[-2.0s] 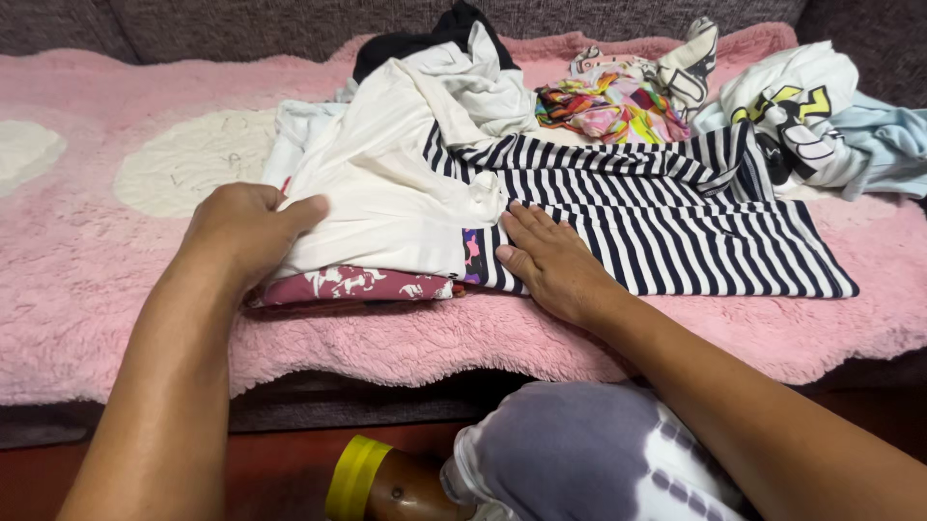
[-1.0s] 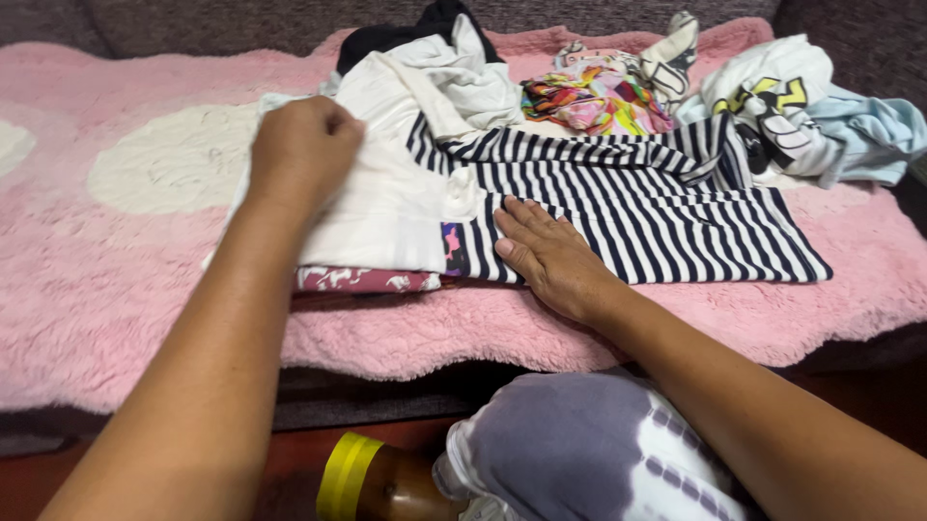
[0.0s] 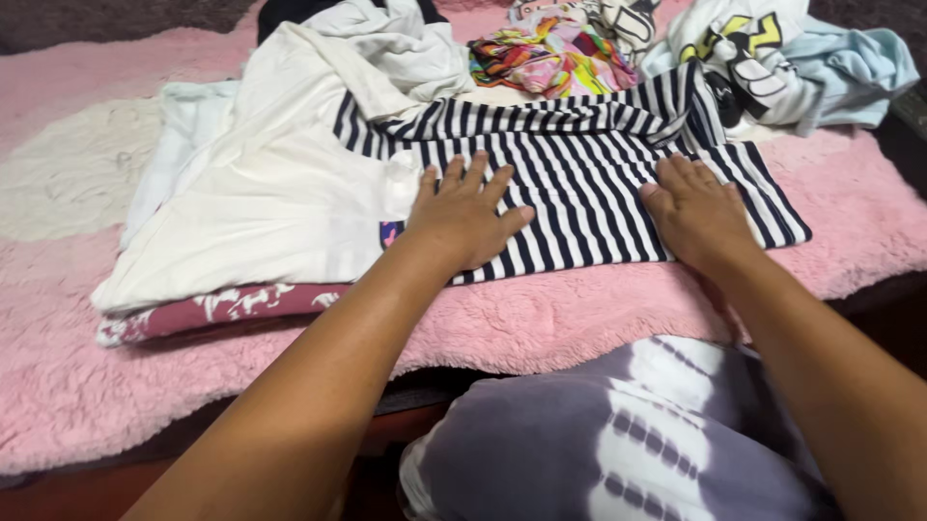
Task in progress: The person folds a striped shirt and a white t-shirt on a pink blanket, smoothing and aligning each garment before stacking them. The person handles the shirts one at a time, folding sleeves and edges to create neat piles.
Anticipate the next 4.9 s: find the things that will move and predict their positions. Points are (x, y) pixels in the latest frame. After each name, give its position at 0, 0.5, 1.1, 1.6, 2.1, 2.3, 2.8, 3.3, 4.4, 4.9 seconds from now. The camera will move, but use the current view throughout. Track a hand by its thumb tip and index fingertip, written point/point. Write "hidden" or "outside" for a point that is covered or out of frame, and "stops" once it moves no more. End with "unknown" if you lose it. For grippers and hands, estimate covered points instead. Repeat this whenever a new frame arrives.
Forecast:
white and navy striped shirt: (471, 188) (479, 185) (466, 186) (459, 188) (465, 180) (466, 178) (468, 178) (464, 197) (494, 210) (480, 213)
left hand: (527, 211)/(506, 166) (453, 107)/(457, 80) (465, 144)/(458, 127) (400, 52)/(417, 46) (487, 86)/(477, 75) (478, 76)/(467, 84) (477, 63)/(476, 70) (477, 176)/(474, 126) (514, 154)/(499, 145) (511, 145)/(501, 146)
right hand: (649, 190)/(663, 158) (666, 128)/(686, 142) (715, 78)/(702, 83) (737, 54)/(717, 65) (740, 52)/(728, 58) (747, 49)/(736, 47) (674, 95)/(676, 108) (754, 47)/(734, 65) (715, 124)/(730, 140) (706, 117)/(716, 119)

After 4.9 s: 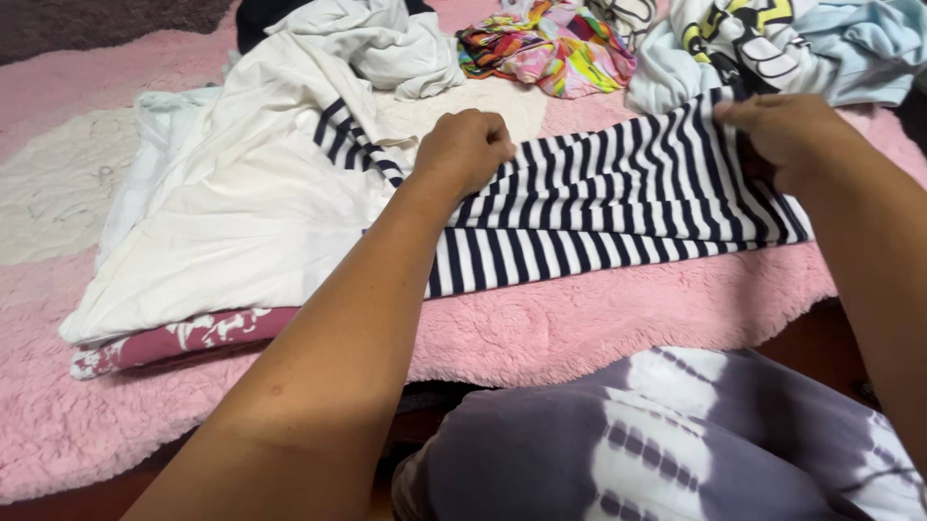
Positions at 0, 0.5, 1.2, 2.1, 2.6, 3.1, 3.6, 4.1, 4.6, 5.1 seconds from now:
white and navy striped shirt: (475, 217) (469, 211) (450, 230) (420, 244) (424, 217) (417, 206) (424, 197) (450, 215) (450, 219) (453, 208)
left hand: (506, 144)/(495, 146) (435, 89)/(444, 87) (204, 32)/(203, 24) (120, 113)/(123, 89) (184, 156)/(194, 125) (150, 174)/(138, 173) (195, 104)/(204, 102) (172, 116)/(174, 112) (355, 158)/(345, 148) (405, 109)/(387, 103)
right hand: (718, 106)/(729, 107) (689, 115)/(704, 89) (435, 192)/(470, 177) (430, 239)/(408, 227) (364, 294)/(353, 257) (382, 262)/(385, 277) (405, 254)/(391, 248) (469, 221)/(450, 200) (625, 168)/(611, 154) (729, 138)/(747, 122)

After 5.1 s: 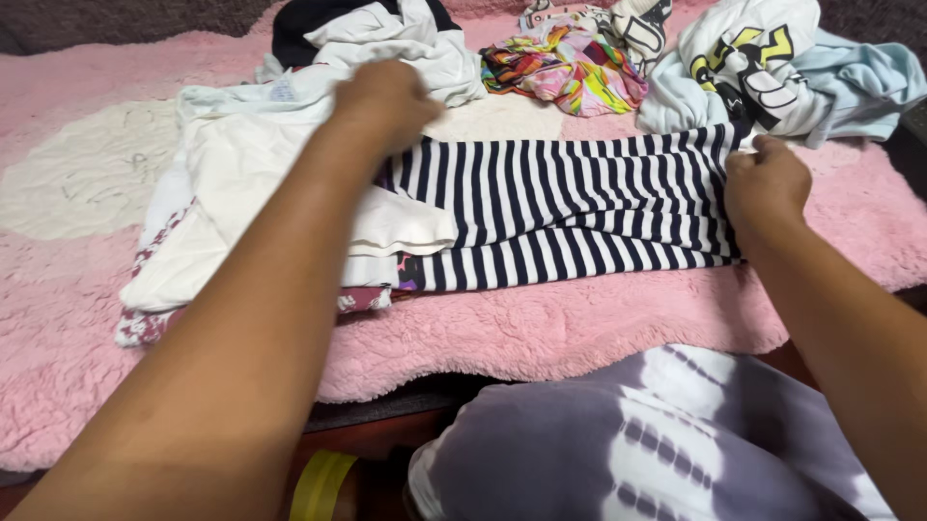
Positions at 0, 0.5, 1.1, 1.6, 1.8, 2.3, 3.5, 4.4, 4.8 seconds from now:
white and navy striped shirt: (471, 211) (465, 219) (456, 204) (470, 228) (472, 240) (454, 206) (465, 217) (459, 208) (453, 210)
left hand: (433, 114)/(415, 108) (455, 145)/(450, 141) (520, 225)/(534, 206) (506, 190)/(501, 192) (515, 201)/(491, 216) (591, 197)/(580, 174) (595, 235)/(592, 225) (630, 196)/(621, 162) (624, 203)/(598, 150)
right hand: (734, 156)/(752, 143) (726, 121)/(733, 130) (751, 216)/(761, 224) (812, 167)/(788, 179) (787, 212)/(774, 230) (723, 185)/(752, 195) (754, 238)/(758, 252) (761, 176)/(755, 191) (703, 154)/(710, 160)

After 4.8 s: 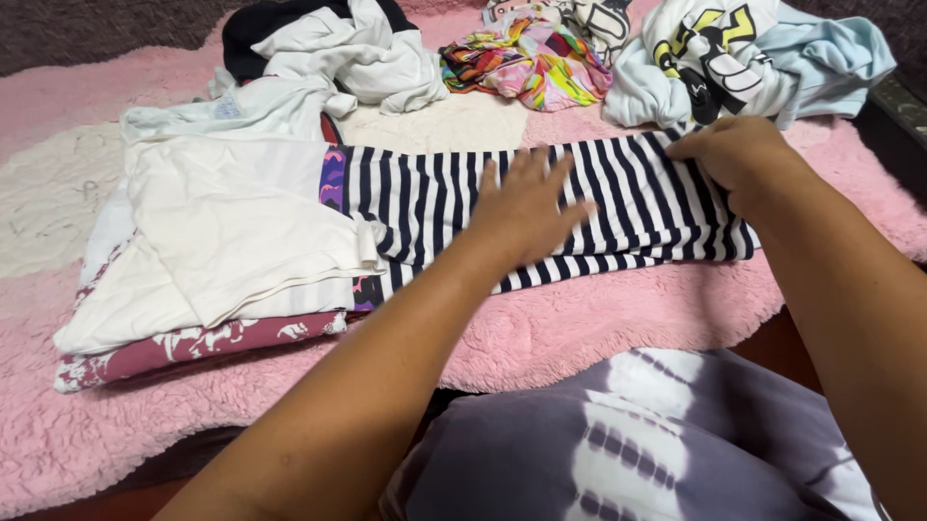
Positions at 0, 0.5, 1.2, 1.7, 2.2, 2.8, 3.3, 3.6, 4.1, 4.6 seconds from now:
white and navy striped shirt: (420, 217) (401, 214) (444, 230) (425, 225) (428, 224) (430, 228) (426, 219) (423, 217) (420, 219) (444, 223)
left hand: (590, 203)/(563, 150) (501, 147)/(493, 151) (495, 127)/(486, 126) (626, 238)/(630, 185) (641, 237)/(658, 216) (641, 245)/(661, 226) (645, 199)/(651, 186) (596, 204)/(558, 149) (549, 186)/(523, 148) (497, 186)/(468, 153)
right hand: (670, 148)/(679, 153) (639, 160)/(675, 147) (673, 132)/(698, 128) (706, 186)/(722, 194) (729, 200)/(734, 203) (760, 189)/(765, 201) (722, 156)/(705, 149) (626, 165)/(628, 137) (631, 185)/(637, 150) (565, 200)/(570, 162)

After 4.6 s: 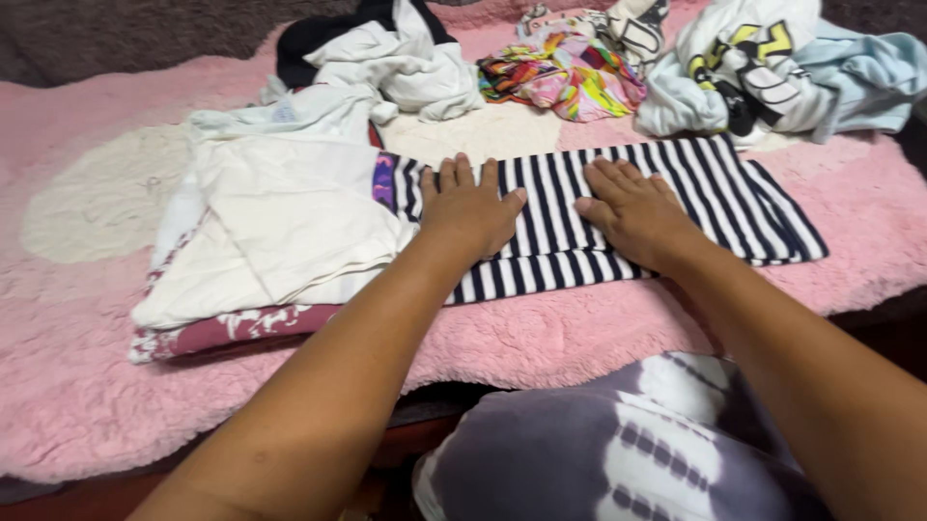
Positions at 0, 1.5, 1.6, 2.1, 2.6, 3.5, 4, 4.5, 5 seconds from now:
white and navy striped shirt: (463, 224) (444, 227) (444, 218) (449, 216) (449, 219) (456, 217) (437, 241) (443, 242) (453, 221)
left hand: (517, 190)/(489, 158) (171, 136)/(173, 150) (187, 143)/(179, 161) (221, 131)/(216, 119) (190, 110)/(203, 113) (145, 112)/(158, 135) (191, 124)/(181, 150) (219, 193)/(234, 159) (209, 142)/(182, 181)
right hand: (581, 205)/(585, 170) (392, 298)/(373, 224) (396, 295)/(365, 236) (390, 284)/(368, 249) (389, 286)/(367, 251) (414, 291)/(385, 233) (390, 240)/(377, 235) (391, 259)/(386, 249) (362, 283)/(349, 235)

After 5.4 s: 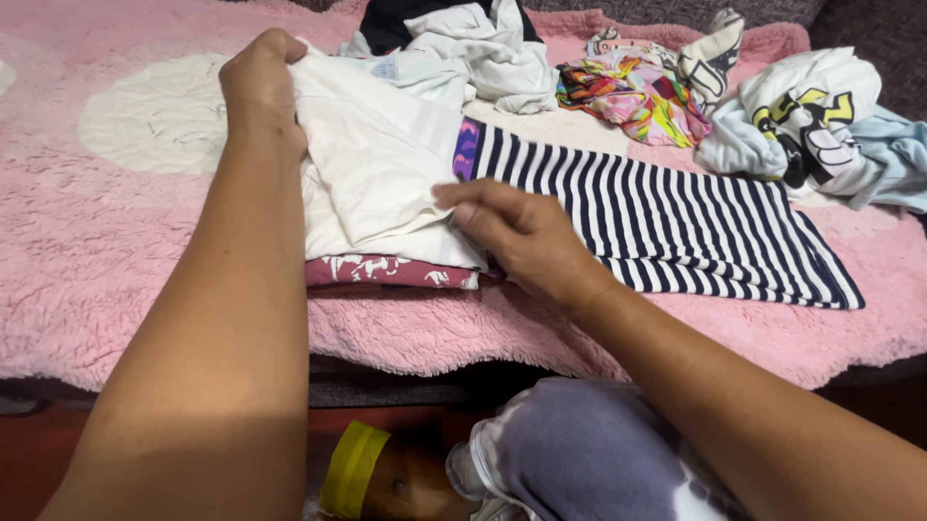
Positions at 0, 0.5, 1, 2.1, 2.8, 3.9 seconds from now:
white and navy striped shirt: (529, 188) (530, 210) (516, 212) (534, 216) (514, 203) (583, 222)
left hand: (294, 46)/(303, 47) (287, 75)/(287, 64) (362, 77)/(353, 72) (538, 170)/(507, 133) (636, 188)/(600, 147) (795, 244)/(761, 203)
right hand: (464, 209)/(445, 196) (558, 197)/(571, 170) (602, 181)/(615, 165) (661, 201)/(671, 179) (718, 202)/(729, 183) (835, 220)/(849, 216)

